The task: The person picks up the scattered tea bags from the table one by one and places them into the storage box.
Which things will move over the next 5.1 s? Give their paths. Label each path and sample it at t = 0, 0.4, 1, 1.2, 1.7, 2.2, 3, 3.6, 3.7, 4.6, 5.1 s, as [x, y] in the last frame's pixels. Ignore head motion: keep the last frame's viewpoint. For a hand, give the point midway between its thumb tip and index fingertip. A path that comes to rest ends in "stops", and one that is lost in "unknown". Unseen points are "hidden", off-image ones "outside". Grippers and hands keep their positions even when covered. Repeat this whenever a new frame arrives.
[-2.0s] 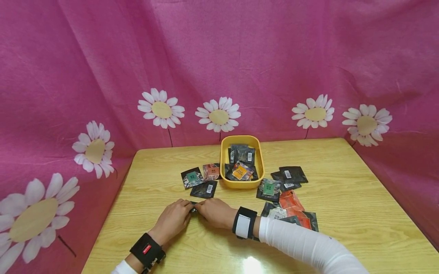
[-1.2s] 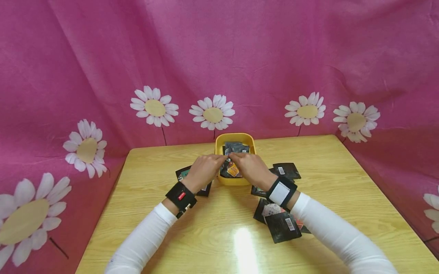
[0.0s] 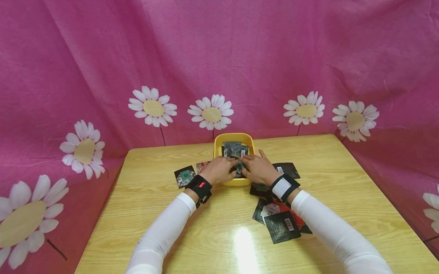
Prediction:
black tea bag with barcode: [282, 227] [282, 227] [281, 224] [282, 224] [283, 221] [278, 205] [244, 162] [240, 165] [240, 166] [241, 162] [241, 162]
left hand: [241, 164] [249, 173] [279, 223] [279, 231] [277, 227] [269, 206] [242, 161] [240, 160] [241, 161] [261, 189] [271, 213]
right hand: [242, 162] [252, 169] [282, 221] [283, 228] [285, 226] [282, 205] [250, 162] [246, 161] [245, 162] [269, 182] [275, 214]

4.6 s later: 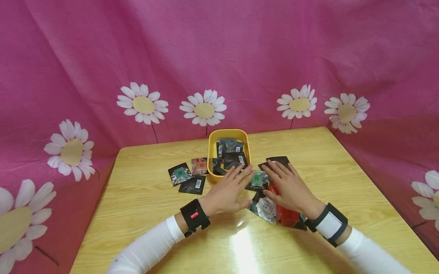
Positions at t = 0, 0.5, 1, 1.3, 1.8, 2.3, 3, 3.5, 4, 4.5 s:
white-label tea bag: [265, 208] [267, 212] [267, 209] [266, 203] [244, 166] [228, 155] [226, 162] stops
red tea bag: [289, 217] [289, 217] [289, 217] [289, 217] [289, 217] [289, 217] [289, 217] [289, 217] [289, 217] [300, 217]
left hand: [255, 185] [266, 208] [264, 205] [260, 198] [243, 160] [228, 151] [228, 161] [243, 164] [278, 197] [295, 215]
right hand: [264, 177] [270, 209] [270, 208] [270, 200] [250, 162] [233, 150] [229, 160] [244, 163] [285, 196] [300, 215]

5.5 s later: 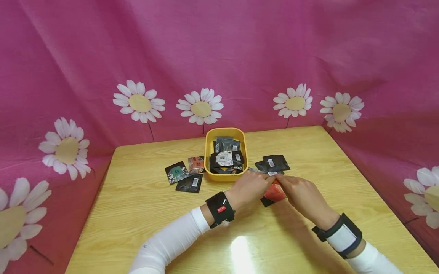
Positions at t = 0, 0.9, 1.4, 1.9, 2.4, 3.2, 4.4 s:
red tea bag: [276, 180] [234, 153] [230, 157] [229, 161] stops
red tea bag: [273, 194] [273, 194] [273, 194] [273, 194] [273, 194] [274, 193] [269, 174]
left hand: [270, 180] [233, 152] [230, 154] [231, 160] [255, 166] [271, 195] [264, 172]
right hand: [280, 179] [239, 152] [235, 153] [233, 158] [258, 161] [273, 194] [274, 173]

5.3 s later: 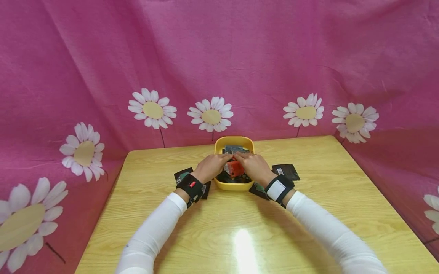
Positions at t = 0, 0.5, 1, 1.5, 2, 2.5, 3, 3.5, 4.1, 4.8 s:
red tea bag: [233, 158] [231, 167] [236, 165] stops
green-label tea bag: [258, 190] [258, 190] [258, 190] [258, 190] [258, 190] [276, 183] [275, 185] [272, 173] [239, 154] [234, 160]
left hand: [233, 158] [233, 167] [239, 164] [281, 181] [276, 190] [270, 190] [268, 191] [267, 173] [238, 155] [234, 160]
right hand: [239, 158] [237, 165] [243, 162] [281, 172] [282, 184] [272, 190] [276, 188] [274, 175] [243, 155] [238, 161]

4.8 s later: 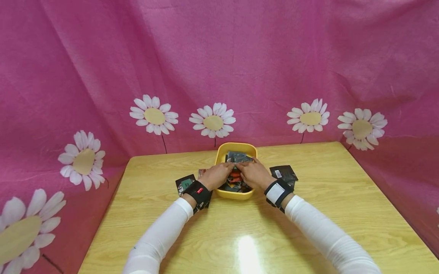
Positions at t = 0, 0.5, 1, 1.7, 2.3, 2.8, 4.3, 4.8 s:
black tea bag with barcode: [200, 200] [200, 200] [200, 200] [195, 201] [198, 198] [214, 177] [235, 165] [235, 165]
left hand: [236, 166] [231, 164] [198, 186] [201, 199] [201, 196] [216, 177] [228, 163] [191, 180]
right hand: [240, 167] [236, 165] [201, 190] [204, 199] [208, 198] [222, 177] [231, 163] [197, 182]

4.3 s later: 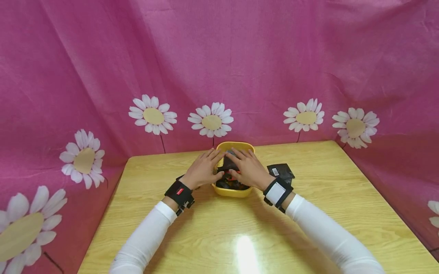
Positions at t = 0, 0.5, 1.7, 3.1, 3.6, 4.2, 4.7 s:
green-label tea bag: [187, 181] [187, 181] [186, 187] [234, 157] [235, 166] [236, 164] [237, 163]
left hand: [227, 161] [190, 179] [186, 190] [235, 156] [237, 165] [260, 160] unknown
right hand: [230, 161] [196, 180] [194, 188] [238, 157] [238, 164] [261, 161] [284, 172]

